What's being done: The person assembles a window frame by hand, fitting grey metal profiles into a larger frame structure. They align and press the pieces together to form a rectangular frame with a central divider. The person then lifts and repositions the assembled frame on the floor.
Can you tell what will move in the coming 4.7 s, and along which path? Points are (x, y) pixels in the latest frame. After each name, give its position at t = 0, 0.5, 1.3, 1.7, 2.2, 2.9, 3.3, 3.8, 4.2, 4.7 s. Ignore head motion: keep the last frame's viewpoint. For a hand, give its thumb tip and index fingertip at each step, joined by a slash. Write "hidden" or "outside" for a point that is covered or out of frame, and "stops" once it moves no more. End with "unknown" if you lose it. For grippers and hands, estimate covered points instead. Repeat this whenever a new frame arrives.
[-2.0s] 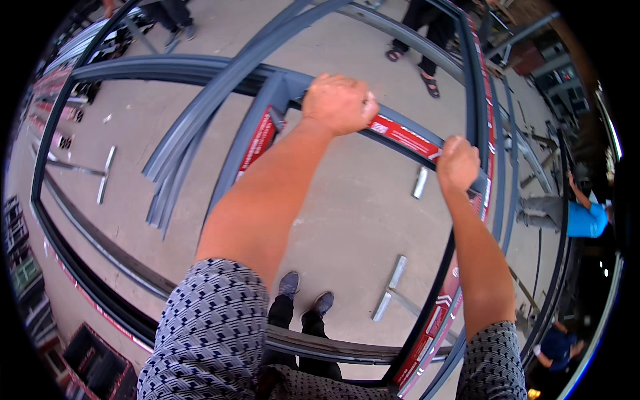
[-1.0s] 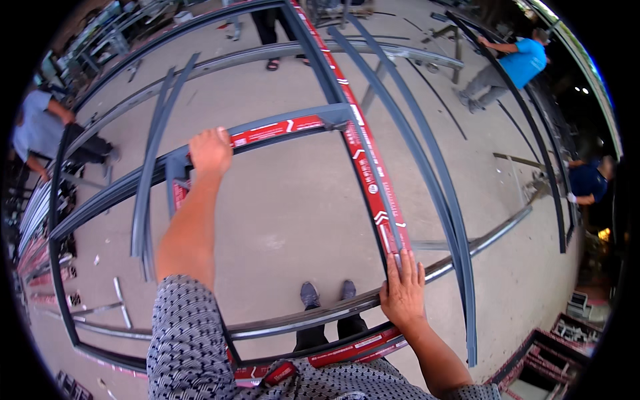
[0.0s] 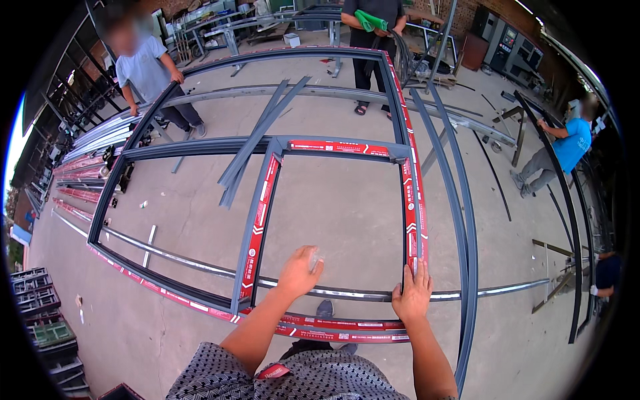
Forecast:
short grey profile with red tape: (254, 137) (252, 142) (264, 155) (305, 194) (321, 207) (310, 208) (299, 188) (171, 158) (168, 160) (173, 173)
short grey profile with red tape: (261, 130) (261, 134) (282, 148) (338, 183) (355, 197) (346, 202) (341, 187) (353, 180) (358, 176) (356, 171)
left hand: (320, 260)/(314, 246) (248, 176)/(229, 166) (269, 213)/(248, 202) (322, 298)/(299, 289) (302, 287)/(315, 292) (273, 263)/(293, 275) (275, 258)/(285, 272) (189, 185)/(196, 193) (189, 189)/(194, 196) (195, 210)/(200, 217)
right hand: (400, 288)/(409, 267) (403, 300)/(409, 282) (407, 299)/(409, 287) (352, 288)/(362, 276) (323, 278)/(321, 279) (303, 264)/(304, 261) (315, 272)/(320, 262) (344, 290)/(347, 284) (349, 294)/(350, 294) (349, 292)/(352, 296)

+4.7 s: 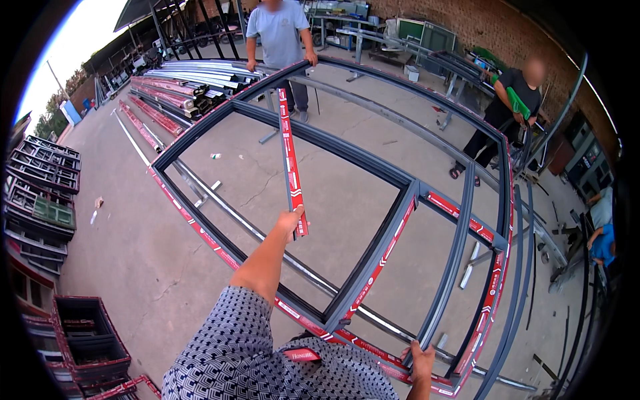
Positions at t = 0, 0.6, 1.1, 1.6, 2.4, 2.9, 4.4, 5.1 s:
short grey profile with red tape: (460, 240) (459, 244) (453, 255) (452, 258) (451, 263) (450, 284) (439, 350) outside
left hand: (303, 204)/(302, 212) (304, 207)/(303, 211) (297, 205)/(296, 207) (293, 198)/(292, 202) (302, 216)/(304, 218) (354, 265)/(352, 258) outside outside
right hand: (414, 340)/(414, 344) (415, 341)/(413, 344) (411, 340)/(412, 344) (409, 340)/(408, 345) (412, 339)/(408, 343) (442, 333)/(420, 328) outside outside

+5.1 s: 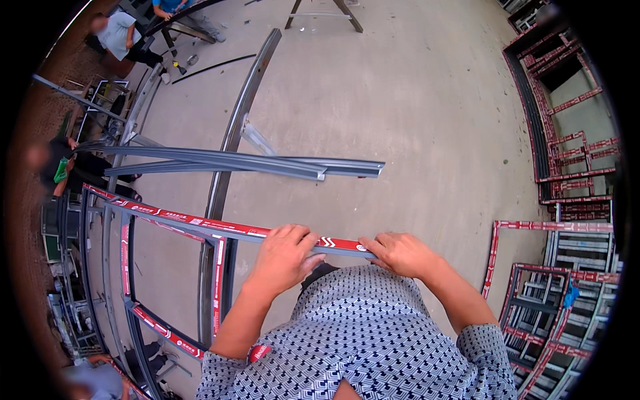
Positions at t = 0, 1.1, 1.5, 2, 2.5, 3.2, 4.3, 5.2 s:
short grey profile with red tape: (222, 226) (323, 83) (319, 51) (295, 38) (264, 52) (215, 69) (158, 96) (110, 167)
left hand: (320, 259)/(316, 239) (411, 86)/(399, 75) outside outside (293, 26)/(277, 28) (269, 57)/(270, 68) (164, 110)/(159, 122) (123, 167)/(124, 175)
right hand: (371, 261)/(363, 242) (449, 121)/(449, 120) (422, 75)/(426, 78) (384, 29)/(385, 32) (338, 15)/(339, 16) (259, 17)/(259, 19) (161, 61)/(154, 65) (111, 162)/(107, 167)

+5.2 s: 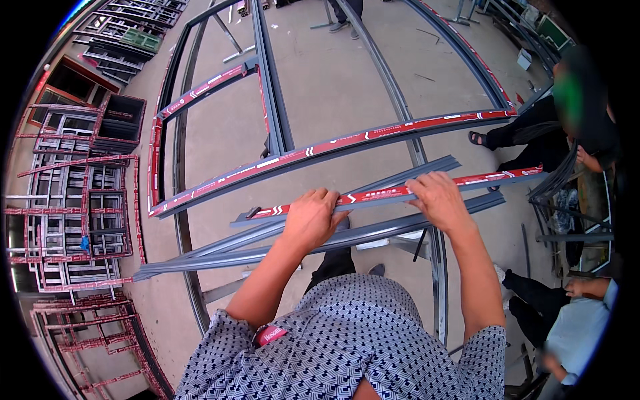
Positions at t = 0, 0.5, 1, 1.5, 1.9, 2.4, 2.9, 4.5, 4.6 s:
short grey profile with red tape: (400, 192) (403, 126) (409, 129) (411, 125) (396, 131) (392, 132) (394, 133) (388, 133) (388, 133)
left hand: (345, 213)/(334, 201) (338, 147)/(332, 136) (343, 141)/(337, 137) (355, 139)/(345, 137) (364, 136)/(350, 144) (373, 140)/(354, 148) (377, 138)/(356, 148) (352, 162)/(353, 151) (352, 163)/(353, 152)
right hand: (411, 202)/(413, 188) (410, 133)/(410, 122) (403, 132)/(407, 127) (406, 132)/(408, 125) (416, 129)/(417, 122) (415, 121)/(419, 123) (417, 120)/(422, 124) (376, 114)/(377, 100) (374, 110)/(375, 95)

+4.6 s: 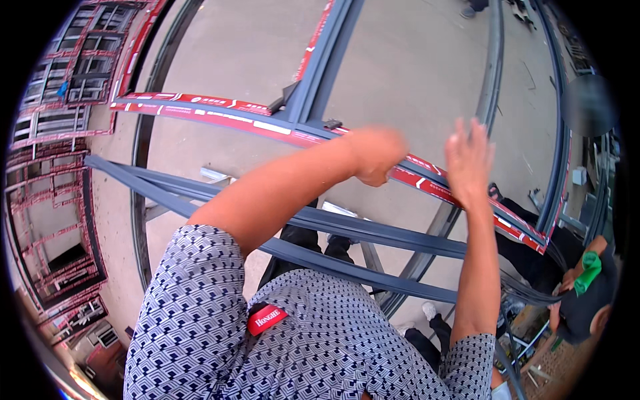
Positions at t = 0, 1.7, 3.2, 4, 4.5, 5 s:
short grey profile with red tape: (442, 175) (463, 188) (454, 172) stops
long grey profile with red tape: (310, 259) (310, 259) (267, 217) (231, 193) (313, 61) (539, 128)
left hand: (379, 173)/(389, 160) (370, 165)/(383, 139) (241, 208)/(223, 195) (204, 174)/(217, 169) (303, 90)/(318, 84) (377, 134)/(368, 127)
right hand: (450, 139)/(462, 120) (484, 172)/(478, 174) (380, 282)/(390, 258) (402, 286)/(408, 275) (407, 311)/(410, 314) (446, 284)/(433, 291)

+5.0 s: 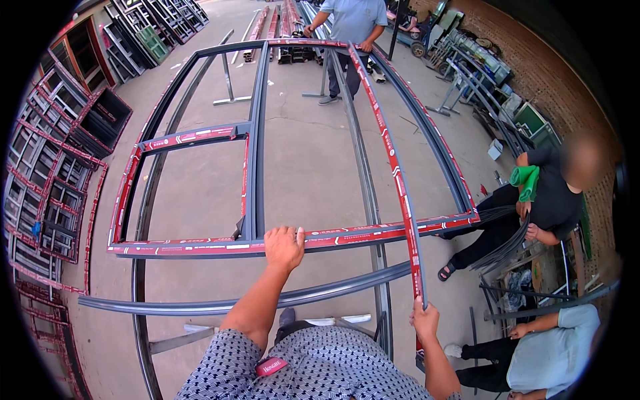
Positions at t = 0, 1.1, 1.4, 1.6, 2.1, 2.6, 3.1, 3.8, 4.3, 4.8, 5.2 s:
long grey profile with red tape: (391, 155) (425, 183) (424, 177) (448, 169) stops
long grey profile with red tape: (265, 303) (284, 303) (276, 302) (279, 307) (304, 308) (318, 281) (266, 249) (220, 163) (161, 139) (181, 156) (250, 163)
left hand: (301, 230)/(295, 231) (285, 312)/(278, 295) (260, 312)/(260, 294) (262, 316)/(263, 300) (264, 320)/(250, 315) (212, 321)/(198, 319) (248, 281)/(243, 282) (227, 183)/(226, 173) (137, 132)/(155, 122) (173, 124)/(179, 128) (268, 172)/(265, 175)
right hand: (417, 296)/(414, 310) (434, 252)/(431, 268) (425, 218)/(433, 209) (358, 282)/(362, 267) (354, 308)/(372, 298) (399, 254)/(405, 238) (268, 307)/(273, 291) (231, 300)/(243, 265) (269, 291)/(285, 261) (317, 330)/(323, 326) (326, 337)/(327, 336)

